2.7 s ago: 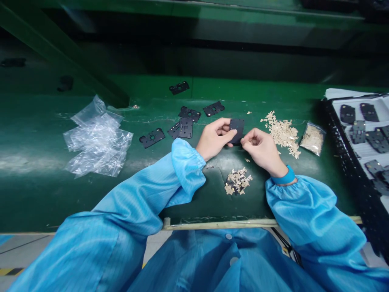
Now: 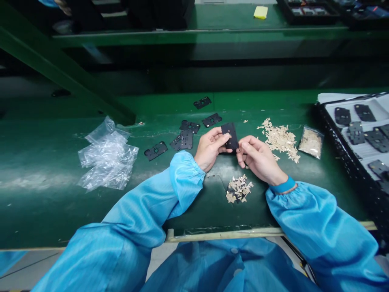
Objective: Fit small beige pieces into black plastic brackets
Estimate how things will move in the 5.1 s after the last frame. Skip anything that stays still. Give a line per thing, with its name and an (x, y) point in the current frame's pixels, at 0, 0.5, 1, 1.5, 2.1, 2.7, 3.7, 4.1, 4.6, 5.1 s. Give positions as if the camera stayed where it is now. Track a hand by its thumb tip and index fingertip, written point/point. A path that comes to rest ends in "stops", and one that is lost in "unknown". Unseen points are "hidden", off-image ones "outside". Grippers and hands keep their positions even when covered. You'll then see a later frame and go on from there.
right hand: (241, 143)/(240, 148) (240, 144)/(243, 149) (239, 144)/(244, 150) (239, 144)/(243, 150) (237, 144)/(242, 150) (243, 139)/(245, 145) (239, 143)/(243, 149) (240, 143)/(245, 149) (239, 143)/(244, 148) (247, 137)/(241, 143)

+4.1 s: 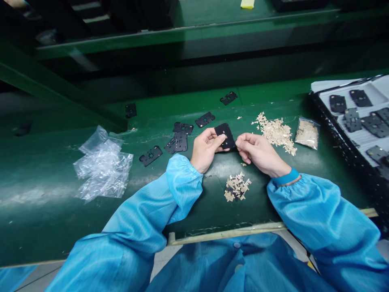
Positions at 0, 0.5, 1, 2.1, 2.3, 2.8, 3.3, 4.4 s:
right hand: (234, 141)/(239, 147) (233, 141)/(239, 146) (239, 135)/(235, 141) (241, 138)/(246, 144) (240, 138)/(246, 144) (243, 136)/(247, 142) (241, 140)/(245, 144) (240, 137)/(236, 137)

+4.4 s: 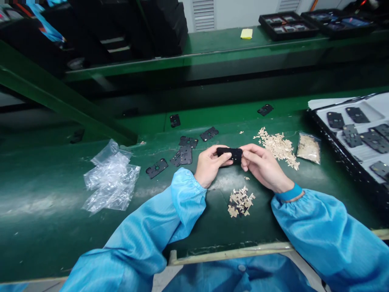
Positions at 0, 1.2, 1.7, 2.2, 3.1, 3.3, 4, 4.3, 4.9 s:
black plastic bracket: (230, 155) (244, 124) (263, 101) (263, 101) (263, 101) (263, 101) (263, 101) (263, 101) hidden
black plastic bracket: (175, 120) (175, 120) (191, 119) (199, 125) (230, 160) (231, 169) (230, 167) (229, 164) (221, 154)
left hand: (234, 154)/(229, 150) (216, 142)/(223, 144) (200, 123)/(195, 118) (200, 126)/(199, 124) (229, 164)/(234, 159) (241, 178)/(233, 172) (243, 174)/(238, 170) (242, 174)/(234, 168) (233, 158)/(226, 154)
right hand: (242, 151)/(239, 151) (247, 145)/(244, 147) (234, 155)/(232, 159) (235, 174)/(237, 175) (237, 170)/(242, 171) (240, 164)/(245, 166) (240, 156)/(245, 159) (240, 157)/(244, 159) (235, 160)/(237, 161)

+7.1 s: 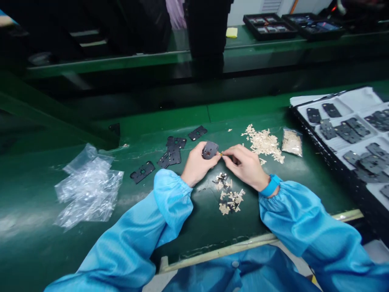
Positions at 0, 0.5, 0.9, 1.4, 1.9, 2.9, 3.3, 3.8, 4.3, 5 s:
left hand: (221, 156)/(215, 149) (222, 153)/(214, 148) (223, 154)/(214, 151) (223, 167)/(213, 155) (224, 169)/(213, 154) (217, 153)/(217, 152) stops
right hand: (226, 159)/(221, 157) (221, 157)/(220, 156) (225, 153)/(225, 154) (223, 161)/(226, 167) (223, 169)/(227, 172) (227, 159)/(229, 161) (227, 159)/(229, 162) (224, 159)/(226, 160) stops

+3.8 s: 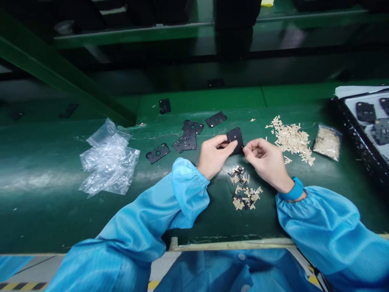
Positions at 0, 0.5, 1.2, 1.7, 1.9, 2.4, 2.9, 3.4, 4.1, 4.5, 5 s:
black plastic bracket: (235, 140) (235, 140) (236, 141) (235, 143) (236, 145) (239, 147) (236, 141) (234, 140) (237, 144) (315, 86) (330, 90)
black plastic bracket: (165, 105) (165, 105) (165, 105) (165, 105) (165, 105) (165, 105) (165, 105) (165, 105) (165, 105) (208, 100) (199, 94)
left hand: (238, 142)/(238, 143) (238, 142)/(238, 142) (239, 143)/(238, 143) (240, 144)/(238, 141) (241, 145)/(239, 143) (242, 147)/(241, 145) (240, 142)/(238, 144) (239, 140)/(236, 138) (241, 139)/(238, 140) (214, 105)/(209, 100) (204, 93)/(204, 89)
right hand: (244, 151)/(245, 152) (244, 150)/(247, 151) (245, 152)/(247, 151) (246, 151)/(249, 154) (246, 153)/(251, 156) (250, 153)/(251, 157) (245, 152)/(247, 151) (241, 153)/(241, 147) (243, 150)/(250, 150) (248, 141)/(243, 139) (251, 140)/(249, 144)

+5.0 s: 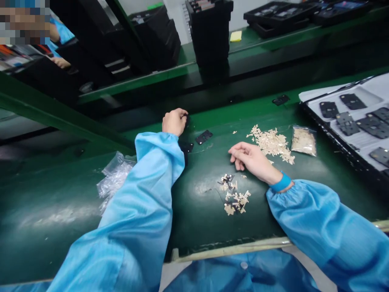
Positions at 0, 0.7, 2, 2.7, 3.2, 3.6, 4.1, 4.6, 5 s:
black plastic bracket: (185, 120) (214, 160) (212, 154) (214, 157) (211, 153) (210, 153) stops
left hand: (190, 118)/(190, 115) (226, 159)/(223, 153) (227, 161)/(222, 152) (223, 159)/(220, 149) (226, 158)/(220, 149) (224, 158)/(220, 149) (223, 157)/(217, 147) (226, 163)/(216, 147) (227, 161)/(216, 145)
right hand: (230, 150)/(231, 154) (232, 175)/(233, 177) (226, 163)/(231, 165) (226, 160)/(228, 164) (226, 159)/(230, 161) (229, 160)/(226, 160) (240, 149)/(241, 155) (224, 161)/(227, 168) (227, 160)/(231, 165)

